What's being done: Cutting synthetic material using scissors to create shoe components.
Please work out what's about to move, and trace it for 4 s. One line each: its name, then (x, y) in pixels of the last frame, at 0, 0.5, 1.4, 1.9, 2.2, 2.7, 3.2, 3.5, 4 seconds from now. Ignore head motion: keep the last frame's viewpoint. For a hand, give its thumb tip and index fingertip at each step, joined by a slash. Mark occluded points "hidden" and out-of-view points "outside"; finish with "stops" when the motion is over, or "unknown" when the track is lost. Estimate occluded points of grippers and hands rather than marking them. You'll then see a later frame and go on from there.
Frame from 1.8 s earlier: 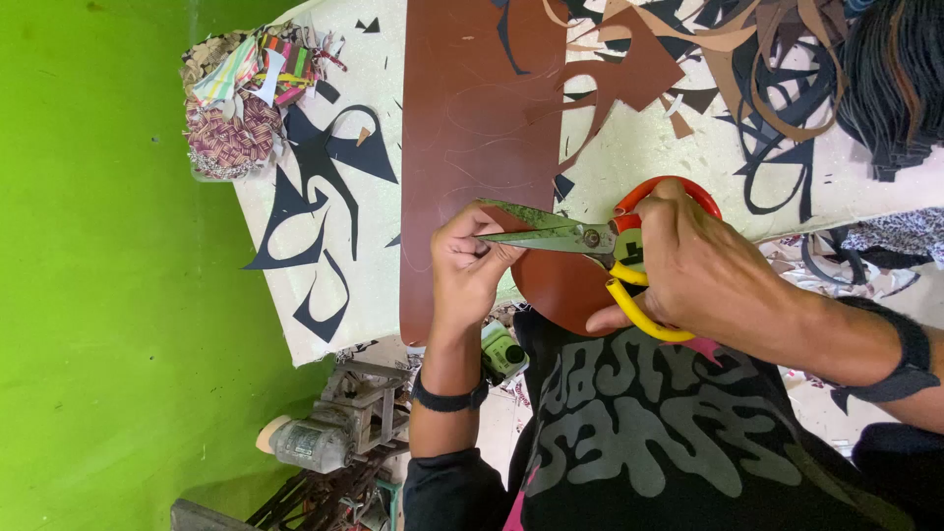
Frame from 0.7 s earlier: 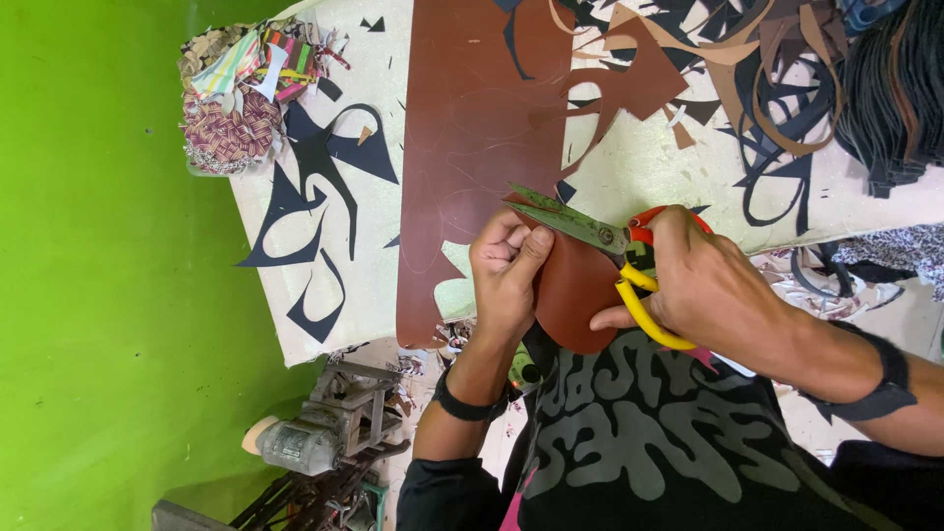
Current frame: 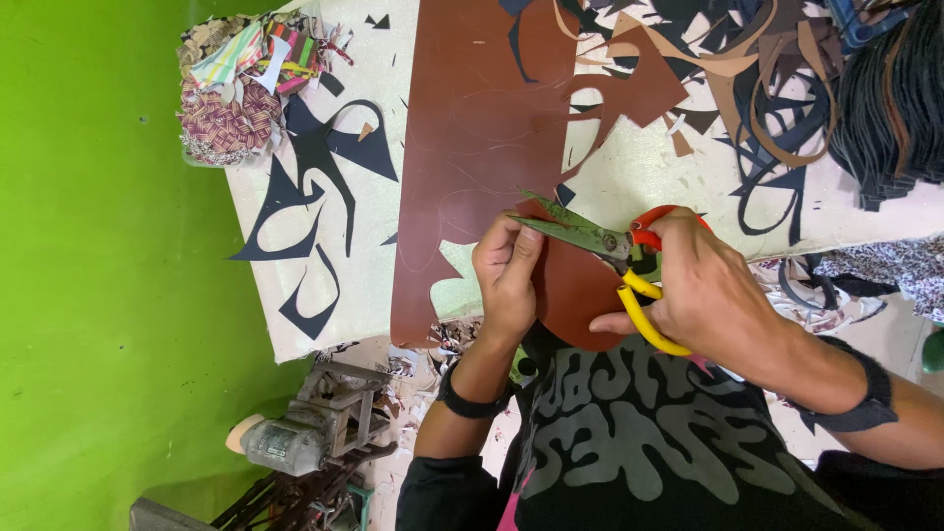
scissors with red and yellow handles: (621, 248) (622, 252) (594, 250) (572, 251) (568, 252) (555, 254) (619, 181) (560, 198) (527, 220)
brown teardrop-shaped shoe piece: (575, 289) (580, 291) (561, 291) (556, 307) (555, 307) (551, 304) (517, 246) (452, 254) (432, 272)
left hand: (533, 227)/(547, 227) (528, 237)/(537, 244) (512, 238)/(522, 232) (499, 235)/(514, 232) (497, 235)/(514, 237) (487, 232)/(505, 231) (457, 197)/(472, 200) (416, 192)/(425, 185) (463, 234)/(473, 230)
right hand: (600, 334)/(662, 245) (608, 361)/(662, 232) (580, 365)/(635, 233) (551, 360)/(608, 233) (548, 357)/(609, 246) (540, 340)/(596, 259) (595, 225)/(637, 199) (561, 221)/(578, 194) (516, 217)/(523, 189)

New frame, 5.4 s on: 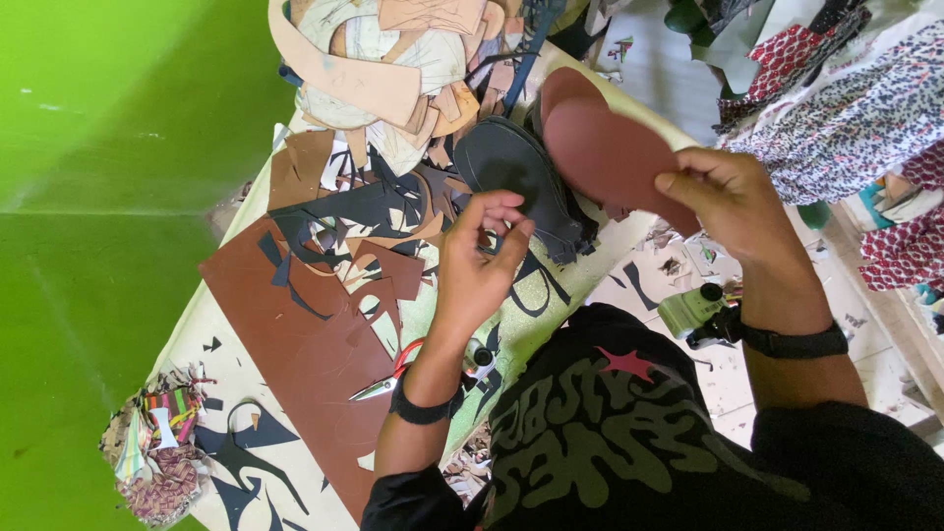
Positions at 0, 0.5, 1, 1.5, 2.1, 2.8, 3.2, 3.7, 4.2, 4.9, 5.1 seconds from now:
scissors with red and yellow handles: (392, 382) (392, 382) (392, 382) (392, 382) (381, 375) (360, 433) (372, 434) (348, 457) (368, 426) (404, 402) (410, 413)
brown teardrop-shaped shoe piece: (617, 162) (594, 124) (581, 118) (573, 156) hidden hidden hidden hidden hidden hidden hidden
large brown synthetic leather sheet: (307, 354) (307, 354) (307, 354) (307, 354) (340, 363) (359, 368) (341, 373) (337, 359) (337, 359) (379, 357) (382, 360)
left hand: (528, 227)/(518, 203) (536, 222)/(525, 195) (536, 219)/(537, 186) (474, 266)/(460, 233) (330, 451)/(310, 442) (345, 460)/(315, 454) (327, 463)/(315, 454) (330, 446)/(332, 439) (305, 440)/(309, 422) (360, 456)/(332, 462) (356, 453)/(337, 452)
right hand: (660, 183)/(659, 184) (626, 150)/(648, 126) (590, 181)/(575, 131) (653, 166)/(662, 132) (427, 382)/(408, 366) (379, 425)/(389, 432) (395, 449)/(394, 426) (377, 461)/(358, 437) (387, 432)/(380, 409) (419, 415)/(423, 389) (426, 425)/(428, 395)

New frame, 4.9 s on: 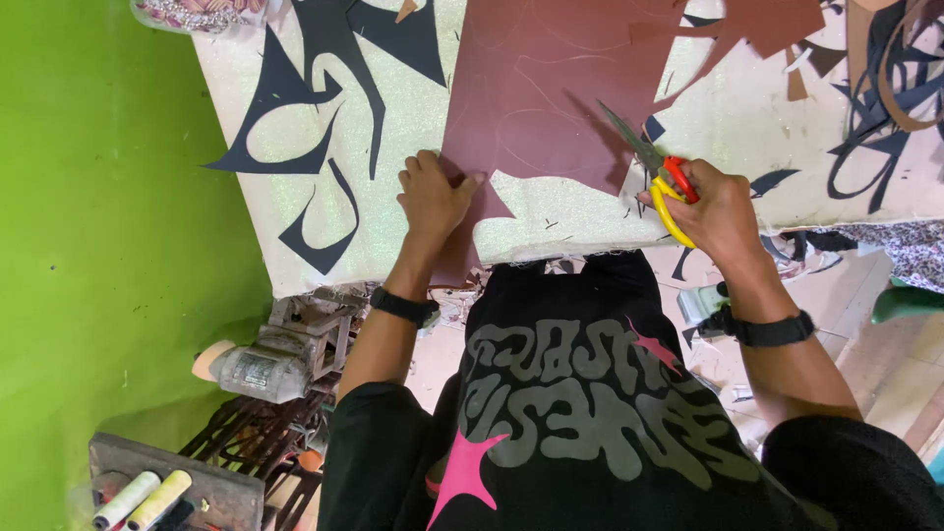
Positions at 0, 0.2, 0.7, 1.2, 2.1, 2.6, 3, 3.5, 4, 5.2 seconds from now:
scissors with red and yellow handles: (656, 168) (633, 185) (641, 220) (714, 195) (678, 227) (556, 265) (523, 259) (505, 256) (484, 253) (471, 249)
large brown synthetic leather sheet: (558, 91) (559, 98) (568, 93) (570, 89) (579, 116) (554, 120) (546, 114) (539, 116) (533, 109) (521, 119)
left hand: (481, 180)/(434, 159) (479, 173)/(453, 153) (492, 165)/(487, 124) (483, 148)/(462, 130) (502, 227)/(485, 199) (467, 259)/(460, 243) (472, 257)/(470, 239) (472, 251)/(471, 233) (473, 250)/(472, 232) (470, 262)/(475, 250)
right hand: (645, 195)/(675, 172) (628, 211)/(653, 183) (634, 254)/(662, 216) (701, 227)/(707, 212) (680, 246)/(664, 243) (572, 262)/(574, 277) (534, 255)/(545, 272) (522, 247)/(523, 274) (498, 230)/(499, 267) (478, 228)/(461, 252)

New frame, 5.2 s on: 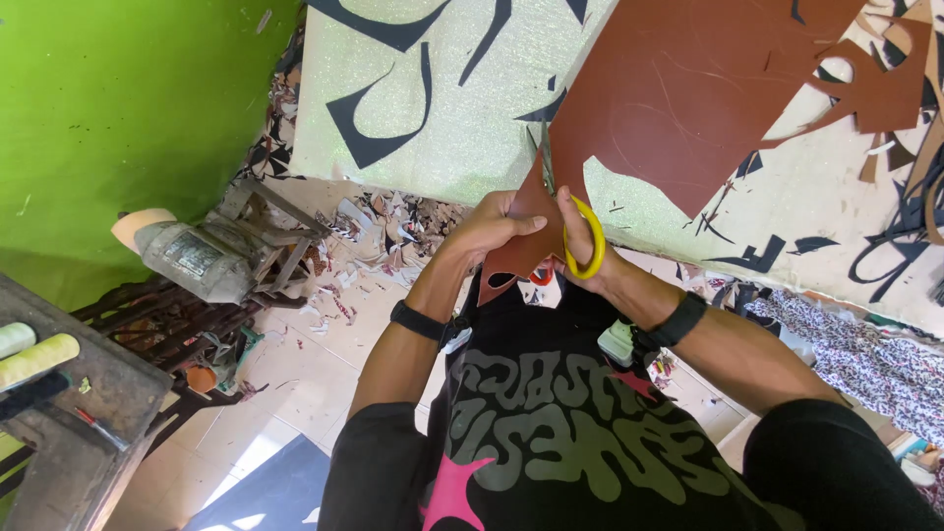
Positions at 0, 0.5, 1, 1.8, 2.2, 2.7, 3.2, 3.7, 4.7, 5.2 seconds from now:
scissors with red and yellow handles: (559, 207) (589, 163) (737, 194) (805, 241) (833, 249) (735, 321) (623, 374) (636, 336) (647, 317) (660, 315)
large brown synthetic leather sheet: (693, 91) (707, 96) (707, 96) (802, 143) (807, 151) (814, 151) (769, 150) (738, 192) (775, 164) (790, 167)
jagged brown leather offcut: hidden (515, 221) (595, 61) (747, 77) stops
left hand: (543, 222)/(547, 213) (526, 203)/(525, 192) (506, 18)/outside (630, 187)/(629, 180) (640, 223)/(636, 217) (675, 248)/(666, 232) (662, 242)/(659, 226) (662, 256)/(655, 249) (681, 262)/(673, 252) (679, 276)/(673, 265)
right hand: (570, 189)/(530, 209) (592, 162)/(567, 197) (727, 203)/(705, 220) (789, 260)/(782, 260) (813, 261)/(807, 272) (724, 340)/(722, 330) (624, 392)/(600, 385) (646, 354)/(606, 339) (656, 337)/(614, 330) (667, 338)/(630, 327)

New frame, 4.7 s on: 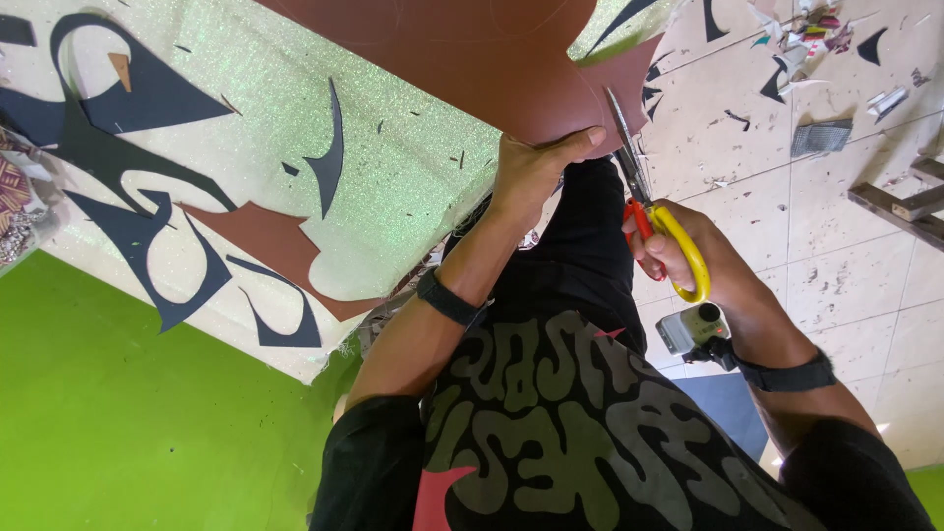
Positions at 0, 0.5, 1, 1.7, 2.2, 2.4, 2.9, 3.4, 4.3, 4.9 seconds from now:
scissors with red and yellow handles: (642, 199) (643, 200) (643, 193) (634, 184) (635, 180) (632, 177) (633, 168) (631, 159) (631, 143) (640, 132)
large brown synthetic leather sheet: (487, 52) (493, 52) (496, 50) (496, 52) (492, 55) (489, 54) (499, 57) (499, 53) (501, 54) (520, 46)
left hand: (599, 135)/(586, 126) (609, 159)/(593, 151) (610, 167)/(596, 157) (606, 172)/(597, 159) (604, 173)/(593, 162) (605, 178)/(594, 168) (608, 182)/(598, 167) (608, 185)/(598, 169) (607, 191)/(598, 179) (615, 197)/(600, 185)
right hand: (656, 233)/(631, 231) (659, 240)/(633, 231) (657, 219)/(632, 229) (658, 203)/(621, 221) (654, 196)/(623, 219) (653, 199)/(624, 218) (647, 191)/(630, 205) (643, 183)/(637, 207) (648, 166)/(642, 189) (662, 149)/(657, 179)

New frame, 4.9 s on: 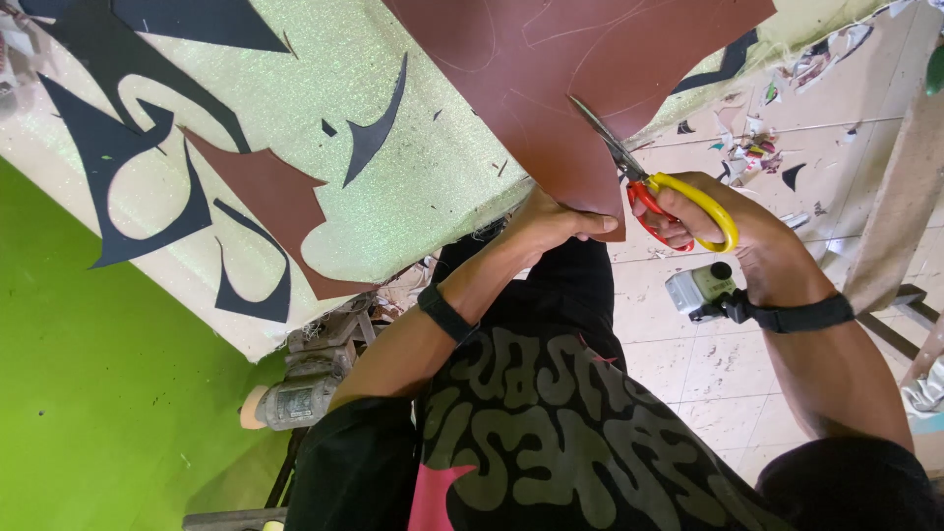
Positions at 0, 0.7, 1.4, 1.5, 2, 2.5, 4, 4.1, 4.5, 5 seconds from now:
scissors with red and yellow handles: (637, 174) (640, 163) (632, 155) (631, 153) (624, 144) (613, 144) (587, 142) stops
large brown synthetic leather sheet: (575, 71) (581, 70) (572, 65) (573, 66) (567, 61) (571, 56) (563, 54) (562, 54) (568, 48) (560, 46)
left hand: (613, 225)/(601, 212) (613, 229)/(600, 215) (608, 232)/(597, 214) (606, 232)/(596, 210) (602, 233)/(592, 213) (603, 237)/(592, 214) (595, 243)/(592, 214) (596, 245)/(601, 198) (602, 244)/(604, 206) (604, 250)/(623, 190)
right hand: (656, 191)/(643, 218) (666, 183)/(646, 206) (652, 178)/(641, 192) (649, 172)/(642, 187) (638, 164)/(644, 179) (638, 166)/(621, 172) (609, 156)/(635, 171) (614, 154)/(623, 178) (612, 160)/(609, 188) (611, 148)/(605, 174)

